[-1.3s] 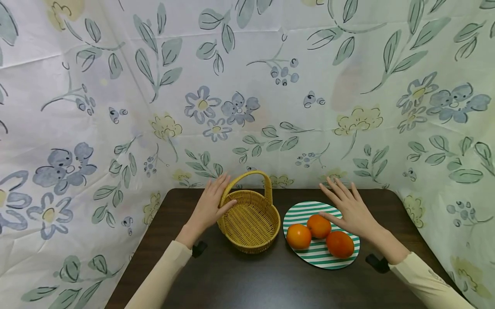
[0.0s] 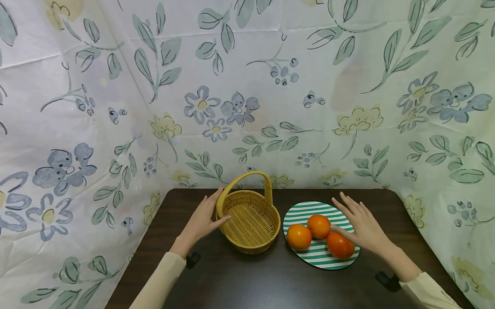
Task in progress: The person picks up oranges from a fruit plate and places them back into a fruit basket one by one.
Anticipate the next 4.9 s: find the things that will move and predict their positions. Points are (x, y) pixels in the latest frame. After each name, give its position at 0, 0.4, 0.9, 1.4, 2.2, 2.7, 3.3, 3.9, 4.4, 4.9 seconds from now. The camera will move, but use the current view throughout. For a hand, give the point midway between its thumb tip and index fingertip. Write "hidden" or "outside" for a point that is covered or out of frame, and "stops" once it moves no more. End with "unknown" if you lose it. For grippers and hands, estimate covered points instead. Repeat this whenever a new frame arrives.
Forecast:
deep-colored orange: (340, 245) (340, 245) (340, 245) (340, 245) (340, 245) (341, 245) (341, 244) (343, 242) (344, 237) (340, 231)
left hand: (225, 204) (224, 209) (225, 213) (225, 217) (225, 222) unknown
right hand: (334, 216) (336, 222) (339, 227) (339, 232) (339, 241) (338, 245) (338, 245) (341, 243) (343, 237) (339, 230)

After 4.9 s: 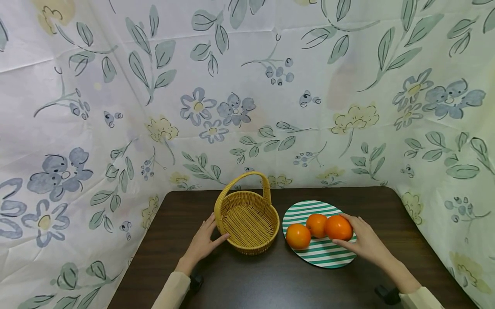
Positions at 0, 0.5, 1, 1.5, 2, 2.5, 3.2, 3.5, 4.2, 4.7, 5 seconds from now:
deep-colored orange: (339, 229) (334, 225) (327, 221) (320, 219) (317, 217) (313, 214) (303, 212) (300, 212) (292, 209) (286, 211) (282, 211)
right hand: (338, 229) (333, 224) (326, 221) (319, 219) (316, 217) (311, 214) (302, 211) (299, 211) (290, 208) (284, 210) (279, 211)

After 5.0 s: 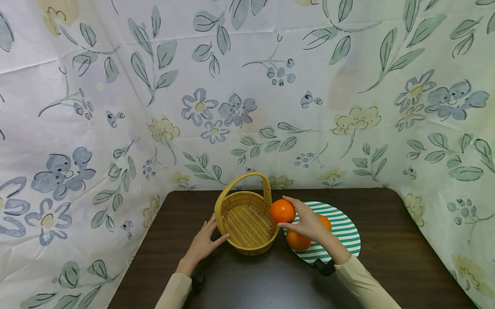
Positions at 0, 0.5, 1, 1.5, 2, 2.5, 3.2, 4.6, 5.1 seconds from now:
deep-colored orange: (282, 212) (277, 213) (272, 214) (270, 213) (266, 212) (264, 212) (262, 213) (258, 212) (257, 213)
right hand: (280, 211) (274, 212) (271, 213) (267, 212) (263, 211) (261, 211) (259, 212) (255, 211) (253, 213)

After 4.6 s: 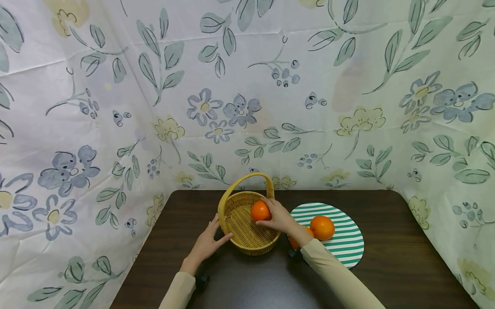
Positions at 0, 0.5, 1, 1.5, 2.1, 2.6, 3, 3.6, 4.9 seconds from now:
deep-colored orange: (261, 212) (260, 213) (259, 214) (256, 211) (248, 208) stops
right hand: (258, 211) (256, 213) (255, 214) (254, 211) (258, 211) (261, 211) (265, 211) (269, 212) (282, 214)

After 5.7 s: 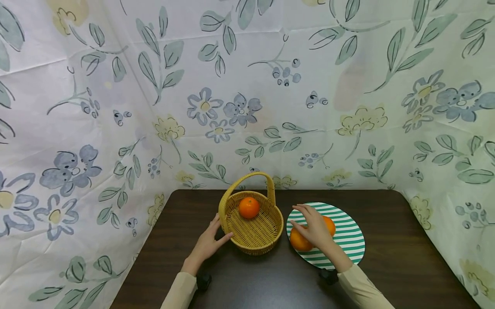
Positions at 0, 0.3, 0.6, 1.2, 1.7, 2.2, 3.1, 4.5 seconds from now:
right hand: (292, 216) (297, 216) (301, 217) (307, 219) (312, 221) (317, 222) (320, 224) (322, 223)

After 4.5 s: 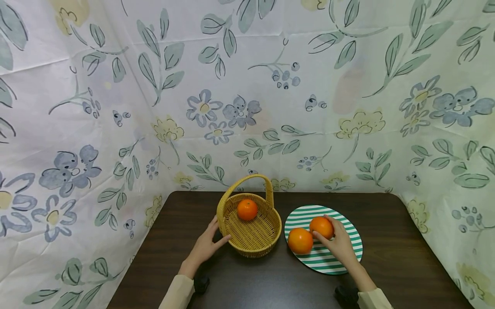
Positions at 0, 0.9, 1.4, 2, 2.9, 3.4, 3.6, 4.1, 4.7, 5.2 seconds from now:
bright orange: (322, 228) (319, 223) (316, 221) (310, 219) (303, 215) (297, 214) (296, 214) (292, 214) (288, 214) (286, 214)
right hand: (320, 226) (317, 220) (314, 219) (309, 216) (300, 213) (295, 212) (294, 211) (289, 211) (285, 211) (282, 212)

